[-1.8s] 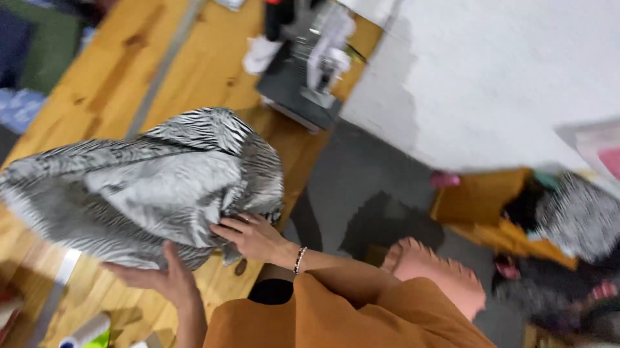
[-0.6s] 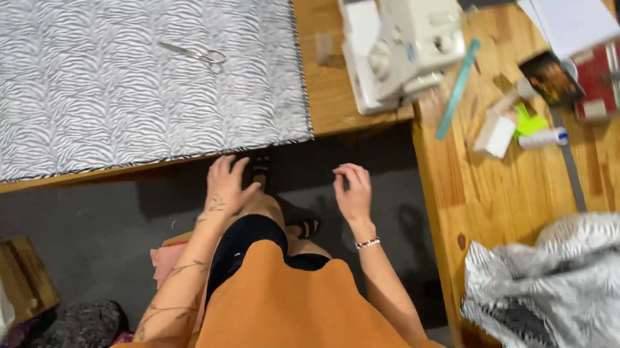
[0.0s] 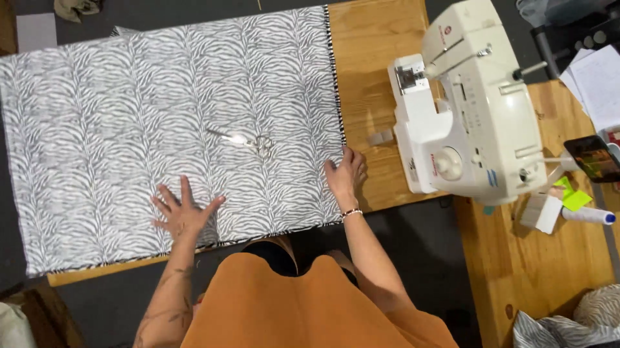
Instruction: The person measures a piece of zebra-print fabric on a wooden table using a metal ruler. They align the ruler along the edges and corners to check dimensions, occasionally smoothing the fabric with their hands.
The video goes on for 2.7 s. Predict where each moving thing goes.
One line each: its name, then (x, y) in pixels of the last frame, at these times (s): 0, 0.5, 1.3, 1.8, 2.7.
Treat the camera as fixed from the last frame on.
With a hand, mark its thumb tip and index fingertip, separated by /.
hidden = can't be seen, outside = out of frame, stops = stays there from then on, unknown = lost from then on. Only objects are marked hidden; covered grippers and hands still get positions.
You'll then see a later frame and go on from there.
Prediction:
large zebra-print fabric sheet: (174, 135) (197, 124) (201, 134) (202, 133) (192, 132)
long metal ruler: hidden (345, 43) (337, 64) (345, 84) (346, 82)
right hand: (328, 162)/(343, 147) (365, 147)/(367, 136) (337, 69)/(340, 55) (349, 83)/(353, 83) (314, 133)/(316, 113)

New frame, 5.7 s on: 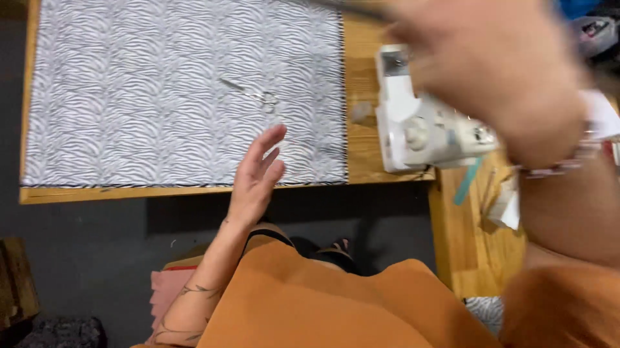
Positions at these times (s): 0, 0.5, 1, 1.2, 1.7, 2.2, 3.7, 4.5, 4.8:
long metal ruler: (349, 9) (239, 145) (209, 159) (207, 164) (113, 101) (39, 21) (133, 133) (150, 135) (148, 137)
left hand: (281, 162)/(280, 130) (79, 143)/(93, 147) (51, 179)/(58, 185) (42, 191)/(50, 201) (52, 103)/(34, 99) outside (122, 133)/(115, 135) stops
right hand: (416, 43)/(399, 38) (121, 142)/(130, 137) (231, 150)/(257, 143) (234, 158)/(253, 154) (156, 113)/(172, 116) (16, 13)/outside (297, 144)/(303, 147) (295, 145)/(321, 142) (294, 145)/(322, 143)

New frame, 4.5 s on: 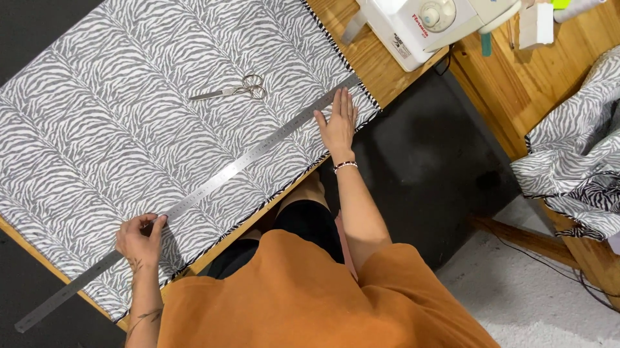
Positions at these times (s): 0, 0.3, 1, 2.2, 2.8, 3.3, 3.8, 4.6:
large zebra-print fabric sheet: (179, 130) (179, 130) (158, 145) (154, 145) (147, 137) (160, 127) (150, 131) (195, 116)
long metal ruler: (189, 201) (187, 203) (201, 188) (197, 189) (189, 189) (194, 183) (198, 183) (133, 211)
left hand: (165, 217)/(154, 218) (160, 216)/(152, 219) (121, 290)/(104, 300) (120, 285)/(110, 289) (132, 268)/(132, 268) (154, 271)/(145, 262) (144, 293)/(144, 287) outside
right hand: (315, 111)/(338, 89) (315, 111)/(339, 90) (322, 109)/(336, 88) (315, 109)/(341, 89) (317, 107)/(341, 87) (318, 105)/(343, 84) (320, 103)/(341, 83) (70, 130)/(53, 111)

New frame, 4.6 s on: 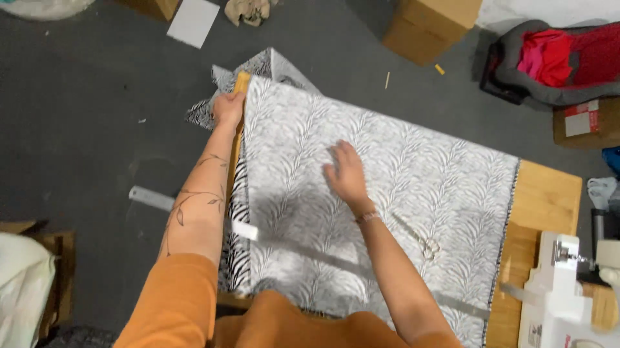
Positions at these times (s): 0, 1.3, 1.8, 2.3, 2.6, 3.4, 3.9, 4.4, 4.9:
large zebra-print fabric sheet: (368, 213) (384, 185) (380, 184) (383, 182) (379, 195) (379, 210) (375, 222) (376, 220) (382, 223)
long metal ruler: (310, 253) (310, 253) (310, 253) (310, 253) (310, 253) (309, 253) (307, 255) (313, 250) (323, 252)
left hand: (243, 94)/(241, 100) (314, 109)/(309, 102) (315, 110)/(304, 83) (317, 109)/(312, 87) (319, 115)/(310, 89) (248, 300)/(237, 275) (225, 300)/(232, 297) (234, 314)/(238, 313) (254, 265)/(250, 263)
right hand: (325, 163)/(331, 146) (279, 56)/(296, 63) (323, 39)/(325, 40) (305, 44)/(313, 52) (314, 97)/(323, 88) (317, 262)/(319, 243) (320, 263)/(318, 256) (324, 255)/(318, 244) (327, 248)/(325, 236)

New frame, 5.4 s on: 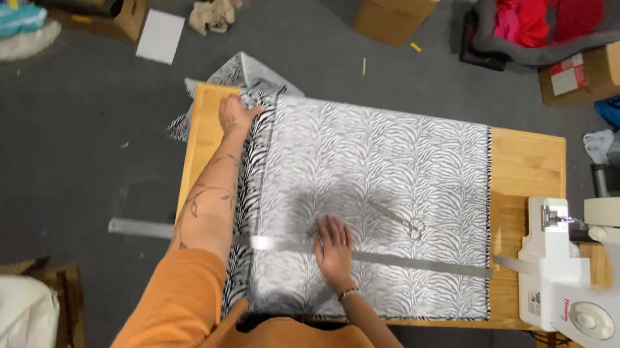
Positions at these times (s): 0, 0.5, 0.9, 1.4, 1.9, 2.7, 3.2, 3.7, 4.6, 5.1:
large zebra-print fabric sheet: (360, 208) (359, 205) (361, 204) (358, 204) (359, 208) (361, 217) (355, 227) stops
long metal ruler: (302, 248) (303, 243) (306, 242) (306, 247) (297, 256) (297, 262) (300, 260) (296, 246) (318, 265) (313, 273)
left hand: (262, 108)/(240, 99) (248, 93)/(247, 92) (244, 96)/(233, 91) (246, 191)/(243, 179) (227, 316)/(227, 303) (226, 321)/(221, 314) (265, 284)/(249, 267) (268, 277)/(256, 259) (279, 292)/(275, 257) (280, 299)/(271, 278)
right hand: (317, 240)/(318, 220) (317, 236)/(319, 218) (317, 234)/(319, 217) (318, 238)/(319, 220) (316, 247)/(318, 231) (312, 279)/(318, 256) (320, 283)/(323, 265) (389, 279)/(397, 268) (438, 297)/(465, 284) (444, 300)/(464, 290)

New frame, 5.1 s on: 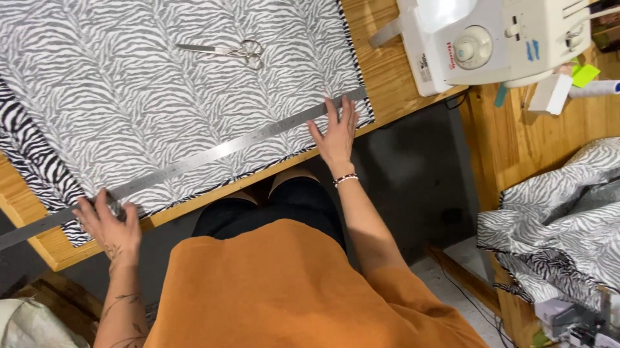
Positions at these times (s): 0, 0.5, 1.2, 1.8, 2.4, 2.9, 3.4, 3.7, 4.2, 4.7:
large zebra-print fabric sheet: (184, 97) (184, 97) (184, 97) (184, 97) (184, 97) (147, 76) (126, 75) (128, 81) stops
long metal ruler: (184, 165) (200, 160) (205, 158) (194, 162) (177, 164) outside stops
left hand: (125, 205)/(103, 190) (131, 198)/(98, 195) (131, 197)/(99, 194) (132, 198)/(90, 199) (126, 222)/(72, 233) (88, 236)/(64, 243) (84, 237)/(65, 246) (79, 238)/(72, 243) (80, 241)/(81, 242) (77, 232)/(66, 239)
right hand: (310, 120)/(327, 99) (312, 124)/(338, 95) (314, 122)/(337, 96) (313, 123)/(336, 96) (334, 107)/(350, 92) (299, 102)/(312, 81) (51, 200)/(28, 208) (53, 201)/(36, 210) (44, 208)/(37, 207) (59, 207)/(37, 208)

